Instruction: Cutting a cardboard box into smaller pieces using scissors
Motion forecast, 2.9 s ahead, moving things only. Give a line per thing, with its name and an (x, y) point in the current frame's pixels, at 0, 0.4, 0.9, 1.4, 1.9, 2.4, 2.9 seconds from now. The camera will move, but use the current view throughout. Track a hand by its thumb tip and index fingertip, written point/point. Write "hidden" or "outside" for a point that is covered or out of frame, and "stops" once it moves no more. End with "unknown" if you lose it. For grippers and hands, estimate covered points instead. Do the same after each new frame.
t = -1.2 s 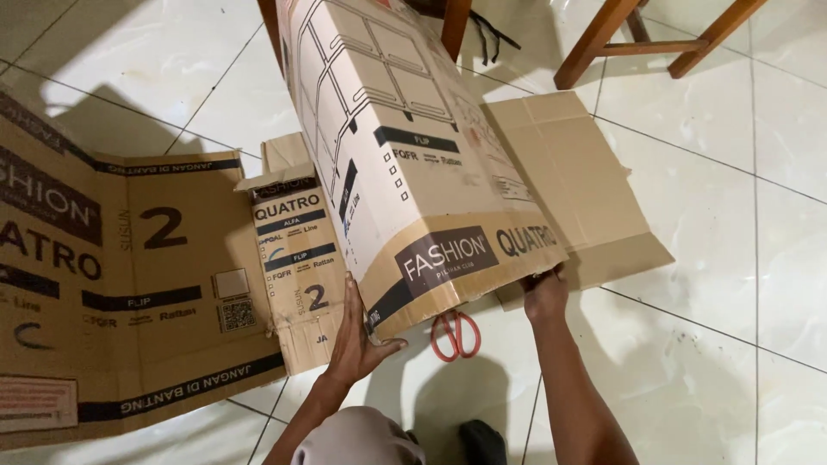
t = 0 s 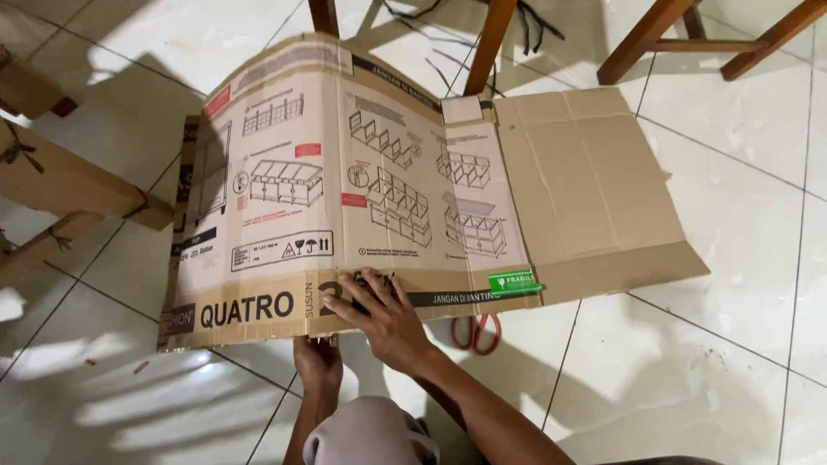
printed cardboard box: (351, 200) (335, 204) (351, 202) (379, 241) (355, 230) (356, 232) (344, 233)
red-handled scissors: (476, 329) (476, 329) (476, 329) (467, 338) (460, 346) (454, 352) (524, 384)
left hand: (300, 319)/(310, 303) (263, 339)/(276, 316) (311, 302)/(301, 320) (330, 331)/(311, 349) (314, 321)/(319, 326) (327, 319)/(326, 310) (314, 322)/(304, 336)
right hand: (381, 320)/(330, 298) (358, 321)/(314, 298) (410, 299)/(371, 276) (405, 353)/(383, 330) (422, 338)/(418, 325) (465, 344)/(476, 346) (550, 394)/(544, 390)

